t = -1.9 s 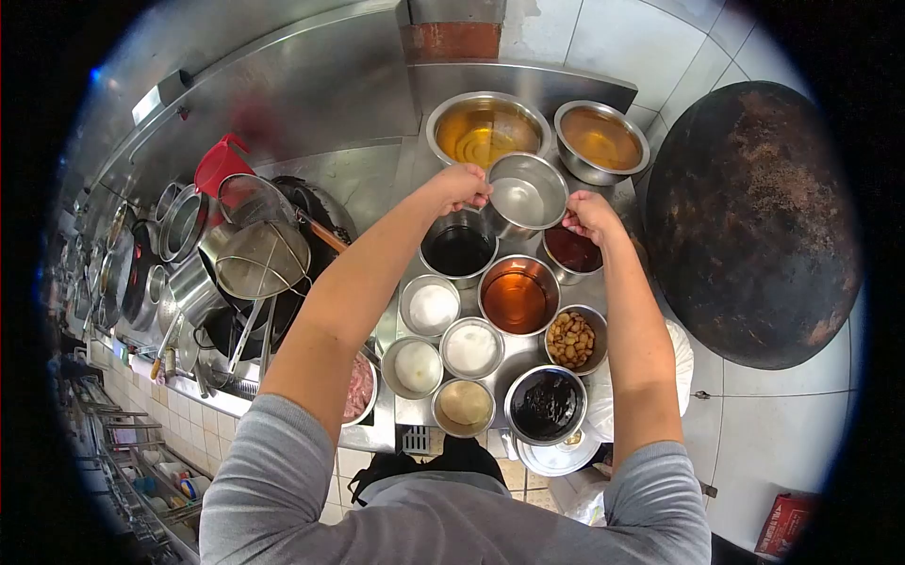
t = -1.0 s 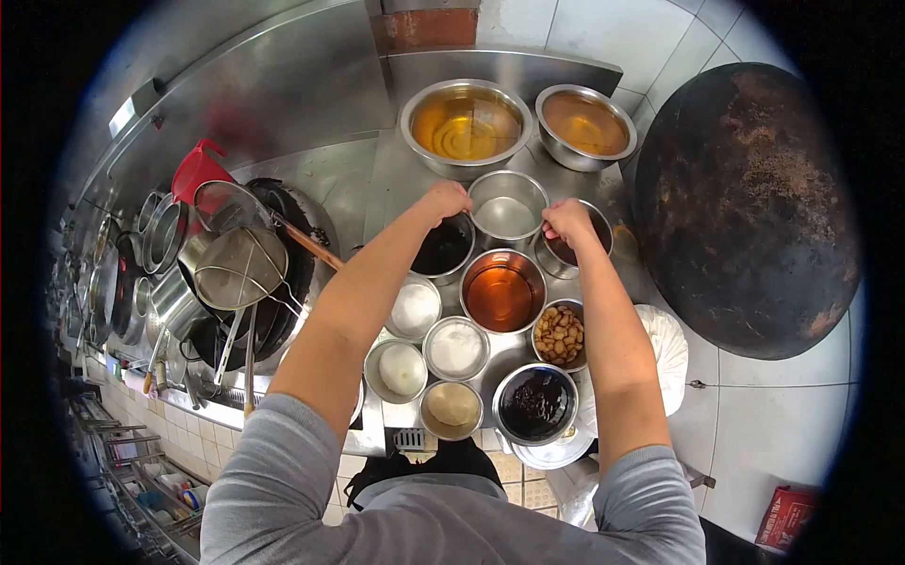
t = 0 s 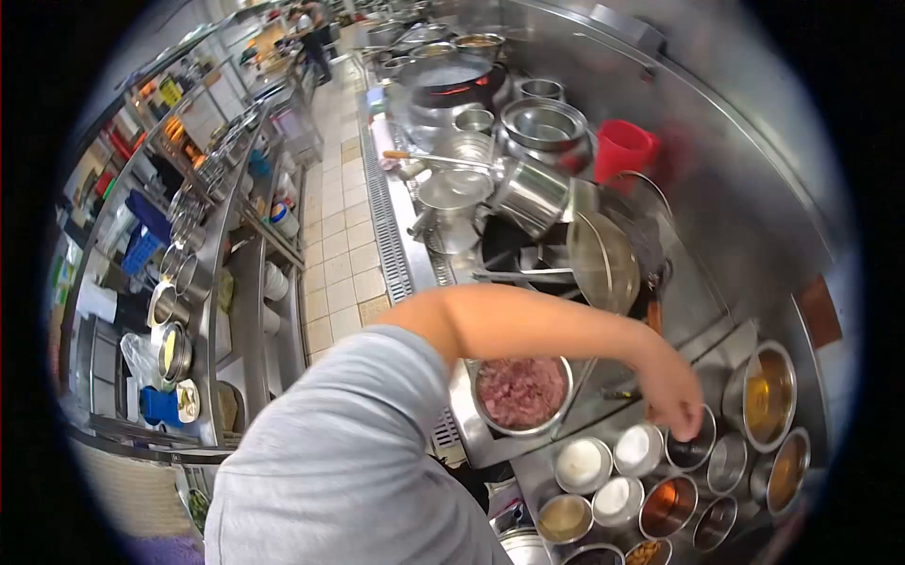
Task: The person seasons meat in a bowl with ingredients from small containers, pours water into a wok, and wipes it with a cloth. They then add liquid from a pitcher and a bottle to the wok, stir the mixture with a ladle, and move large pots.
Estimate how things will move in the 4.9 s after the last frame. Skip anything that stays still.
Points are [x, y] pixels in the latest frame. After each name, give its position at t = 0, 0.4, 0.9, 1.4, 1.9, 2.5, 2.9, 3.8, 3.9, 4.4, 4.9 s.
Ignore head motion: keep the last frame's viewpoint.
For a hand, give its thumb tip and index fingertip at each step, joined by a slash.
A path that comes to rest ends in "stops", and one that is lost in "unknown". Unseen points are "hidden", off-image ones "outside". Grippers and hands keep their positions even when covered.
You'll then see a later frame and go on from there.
steel pot of water: [474, 123] [474, 123] [474, 123] [474, 123] [474, 123] [472, 124] [456, 101] [339, 53] [331, 55] [314, 51] [322, 40]
left hand: [679, 437]/[685, 434] [335, 128]/[338, 131] [399, 99]/[403, 101] [362, 153]/[364, 149] [369, 144]/[370, 147] [454, 114]/[453, 115] [436, 92]/[434, 92] [324, 51]/[323, 53] [316, 53]/[315, 55] [303, 51]/[302, 52] [311, 37]/[312, 41]
right hand: [802, 503]/[799, 496] [671, 116]/[681, 120] [470, 99]/[470, 104] [481, 85]/[481, 89] [470, 96]/[469, 100] [491, 121]/[492, 124] [475, 98]/[476, 100] [350, 43]/[350, 46] [343, 46]/[343, 49] [321, 44]/[322, 44] [329, 35]/[329, 36]

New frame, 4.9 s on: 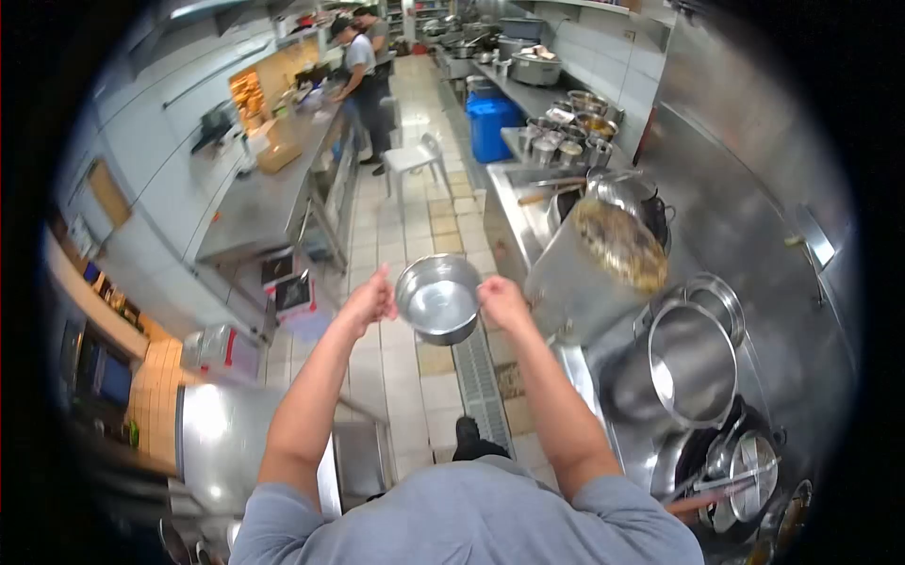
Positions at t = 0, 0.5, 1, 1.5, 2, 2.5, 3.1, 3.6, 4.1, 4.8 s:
steel pot of water: [440, 298] [444, 151] [481, 105] [515, 95] [538, 106] stops
steel container of fried pieces: [560, 113] [560, 113] [560, 113] [560, 113] [560, 113] [560, 113] [560, 113] [564, 111] [544, 99] [541, 98]
left hand: [385, 269]/[391, 301] [418, 117]/[420, 138] [469, 79]/[466, 92] [512, 73]/[507, 82] [542, 87]/[535, 92] [547, 89]/[541, 96] [531, 91]/[531, 96] [557, 102]/[555, 104] [535, 92]/[534, 96] [447, 135]/[452, 135]
right hand: [478, 286]/[480, 293] [468, 146]/[468, 151] [495, 104]/[495, 106] [522, 94]/[520, 97] [540, 105]/[539, 107] [540, 102]/[542, 105] [486, 121]/[485, 124] [529, 97]/[528, 102] [536, 105]/[535, 108] [537, 104]/[535, 105]

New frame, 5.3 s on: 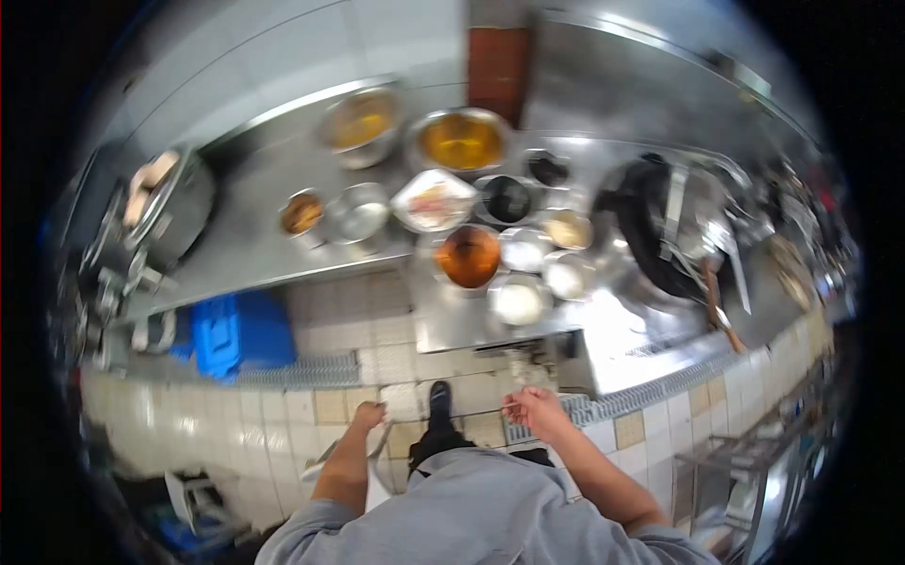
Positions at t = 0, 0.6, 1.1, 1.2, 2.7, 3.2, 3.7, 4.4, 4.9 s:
steel pot: hidden hidden hidden hidden [862, 364] [852, 282] hidden hidden hidden
left hand: [384, 404]/[382, 409] [637, 423]/[629, 424] [777, 393]/[773, 391] [785, 375]/[781, 374] [833, 313]/[831, 313] [821, 321]/[819, 322] [833, 344]/[830, 347] unknown
right hand: [510, 389]/[512, 398] [787, 419]/[792, 408] [794, 460]/[793, 457] [792, 461]/[791, 458] [860, 368]/[858, 366] [859, 289]/[858, 290] [828, 271]/[825, 271] unknown

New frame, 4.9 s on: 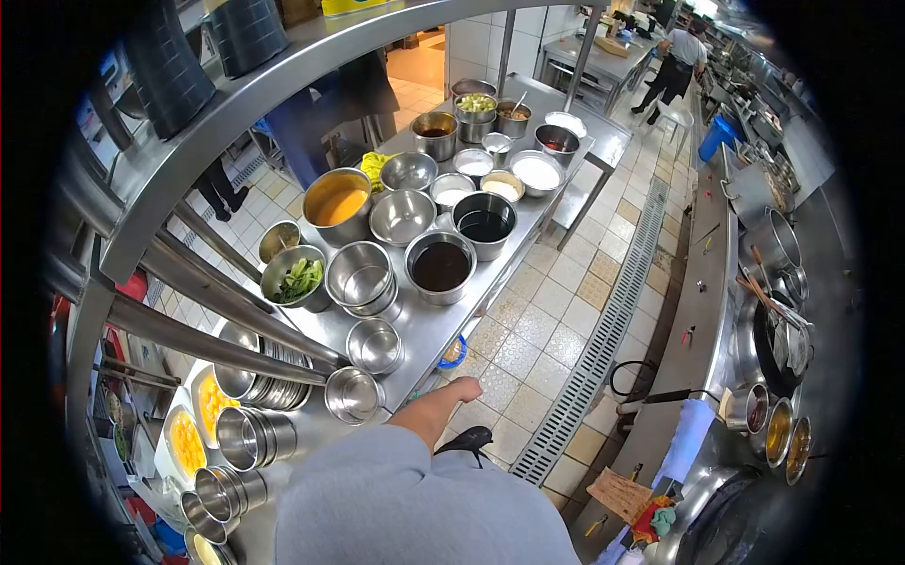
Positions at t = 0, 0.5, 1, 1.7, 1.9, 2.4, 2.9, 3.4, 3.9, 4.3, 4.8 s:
green cloth: [663, 520] [663, 520] [663, 520] [691, 511] [707, 509] [714, 526] [714, 524] [714, 525] [707, 538] [713, 555] outside
black wok: [728, 525] [728, 525] [728, 525] [728, 525] [728, 525] [728, 525] [726, 533] [724, 534] [728, 541] [735, 550] [737, 561]

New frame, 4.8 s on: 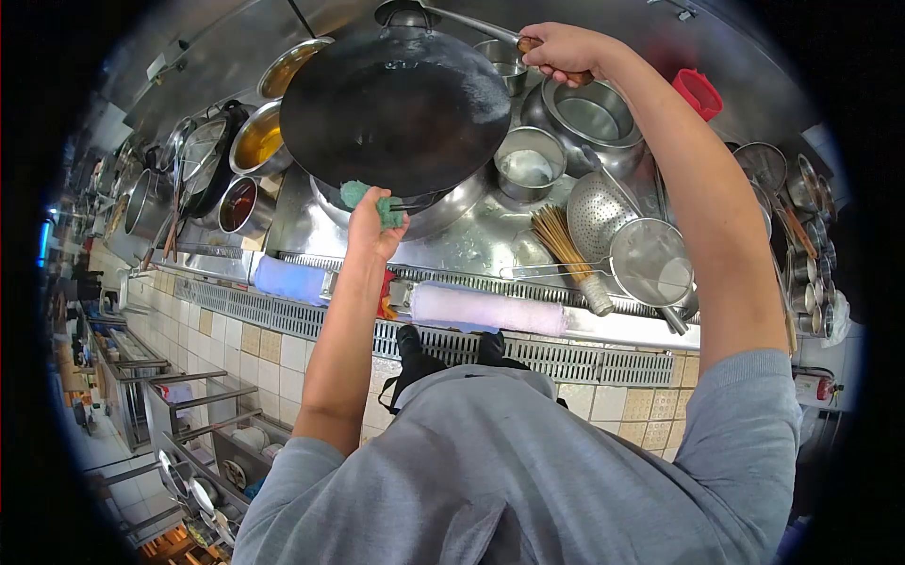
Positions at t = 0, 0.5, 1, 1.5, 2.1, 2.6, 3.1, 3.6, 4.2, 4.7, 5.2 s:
green cloth: [373, 203] [377, 203] [389, 199] [384, 192] [377, 184] [378, 179] [386, 175] [400, 171] [448, 194] [334, 229] [343, 217]
steel ladle with wooden handle: [478, 25] [497, 26] [508, 28] [506, 27] [499, 20] [503, 17] [511, 15] [533, 29] [623, 75] [571, 83] [508, 299]
black wok: [394, 114] [402, 110] [414, 107] [410, 103] [401, 94] [400, 88] [406, 81] [423, 79] [491, 80] [374, 136] [381, 141]
left hand: [387, 185]/[383, 187] [391, 184]/[387, 186] [405, 181]/[402, 184] [399, 174]/[397, 176] [394, 165]/[390, 169] [396, 163]/[389, 162] [405, 160]/[392, 157] [427, 162]/[409, 153] [469, 199]/[434, 176] [343, 216]/[344, 217] [343, 204]/[345, 208]
right hand: [525, 57]/[518, 52] [549, 65]/[544, 61] [560, 71]/[559, 68] [555, 66]/[556, 65] [551, 58]/[550, 58] [557, 58]/[553, 55] [565, 61]/[564, 59] [585, 78]/[583, 74] [668, 168]/[664, 153] [556, 200]/[551, 147] [454, 399]/[470, 372]

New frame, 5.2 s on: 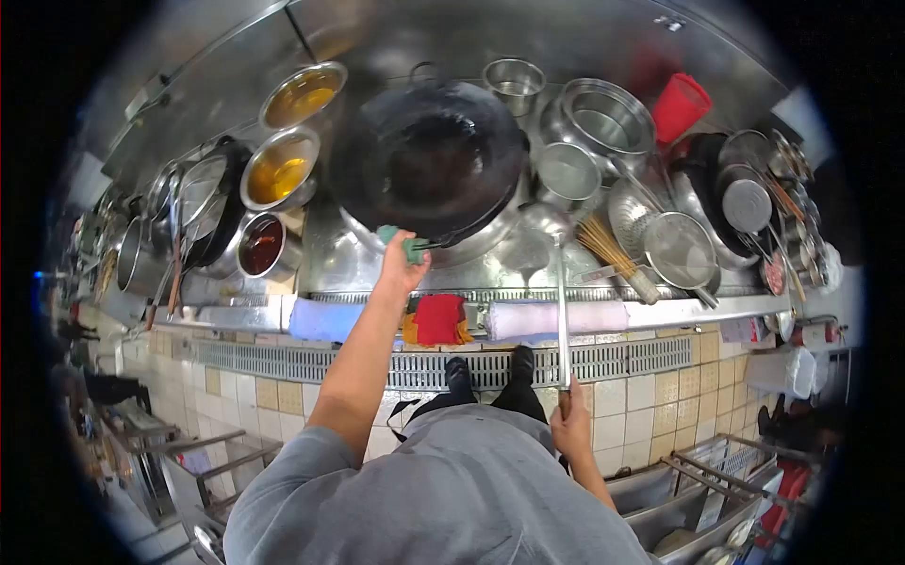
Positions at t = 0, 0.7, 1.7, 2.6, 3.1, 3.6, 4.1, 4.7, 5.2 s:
steel pot: [567, 175] [567, 175] [565, 173] [562, 208] [373, 501] outside outside outside outside
green cloth: [403, 244] [441, 319] [429, 320] [429, 320] [429, 320] hidden hidden hidden hidden
steel ladle with wooden handle: [561, 307] [534, 302] [512, 282] [512, 282] hidden hidden hidden hidden hidden
left hand: [412, 228]/[412, 233] [444, 338]/[438, 293] [545, 181]/[539, 181] [486, 212]/[513, 234] outside/[359, 551] outside outside outside outside
right hand: [561, 404]/[573, 374] [496, 377]/[525, 341] [584, 154]/[587, 155] [583, 140]/[595, 142] [352, 425]/[361, 422] outside outside outside outside

